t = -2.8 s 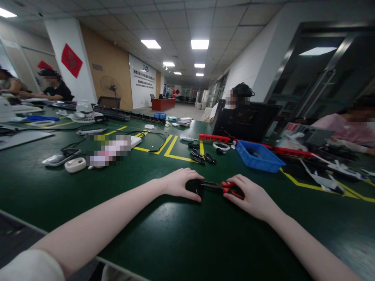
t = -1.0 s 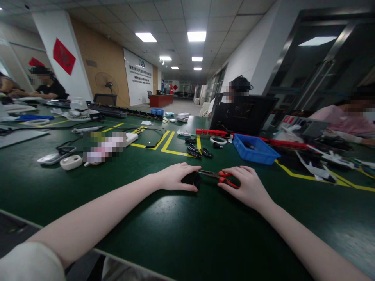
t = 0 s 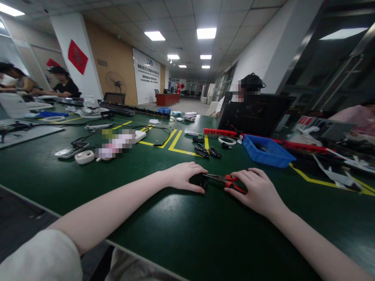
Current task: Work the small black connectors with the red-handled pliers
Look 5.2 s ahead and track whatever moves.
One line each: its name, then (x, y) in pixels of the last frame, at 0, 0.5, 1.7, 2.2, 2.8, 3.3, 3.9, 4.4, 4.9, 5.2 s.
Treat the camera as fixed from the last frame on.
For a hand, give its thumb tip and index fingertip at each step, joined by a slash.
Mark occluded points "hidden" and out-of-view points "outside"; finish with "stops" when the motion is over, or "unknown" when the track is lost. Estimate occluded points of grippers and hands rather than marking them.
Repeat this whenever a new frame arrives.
left hand: (204, 194)/(210, 173) (205, 194)/(209, 174) (206, 192)/(211, 173) (206, 191)/(209, 174) (206, 190)/(209, 175) (206, 192)/(208, 175) (205, 198)/(213, 172) (205, 199)/(213, 173) (201, 191)/(211, 174) (199, 186)/(212, 172)

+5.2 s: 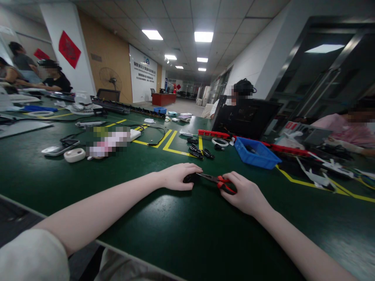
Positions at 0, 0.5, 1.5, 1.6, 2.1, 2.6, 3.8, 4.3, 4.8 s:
left hand: (192, 185)/(205, 172) (193, 180)/(201, 175) (195, 180)/(198, 179) (194, 185)/(199, 178) (196, 183)/(199, 177) (196, 184)/(199, 176) (197, 185)/(200, 180) (197, 186)/(200, 181) (197, 180)/(200, 177)

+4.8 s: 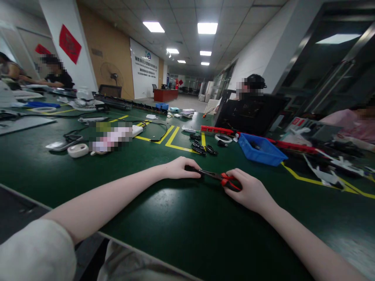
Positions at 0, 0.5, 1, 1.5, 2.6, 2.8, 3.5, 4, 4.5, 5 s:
right hand: (228, 187)/(226, 180) (225, 186)/(224, 177) (226, 186)/(226, 177) (227, 187)/(226, 179) (225, 188)/(224, 181) (225, 188)/(224, 181) (220, 189)/(223, 182) stops

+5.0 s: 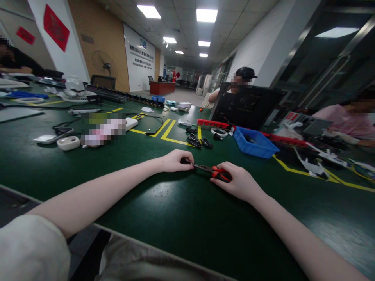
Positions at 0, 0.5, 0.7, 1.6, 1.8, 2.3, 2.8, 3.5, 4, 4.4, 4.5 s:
left hand: (193, 168)/(192, 166) (190, 173)/(194, 166) (189, 173)/(198, 164) (191, 171)/(196, 164) (192, 170)/(194, 164) (193, 169)/(199, 159) (194, 173)/(201, 157) (195, 171)/(200, 163) (195, 170)/(200, 158) stops
right hand: (212, 178)/(216, 173) (214, 178)/(215, 171) (214, 179)/(215, 172) (217, 176)/(220, 168) (215, 176)/(218, 167) (216, 174)/(221, 165) (216, 174)/(220, 165) (217, 174)/(221, 163) (217, 175)/(220, 163) (215, 177)/(218, 166) (215, 177)/(218, 166)

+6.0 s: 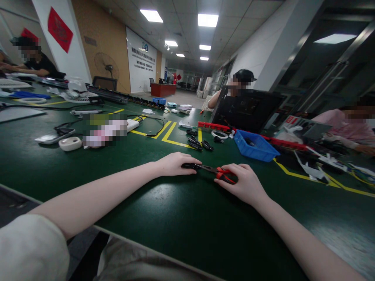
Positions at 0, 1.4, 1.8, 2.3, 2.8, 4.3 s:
right hand: (216, 179)/(220, 171) (217, 181)/(221, 174) (217, 180)/(220, 173) (222, 176)/(222, 167) (224, 177)/(224, 170) (221, 180)/(222, 174)

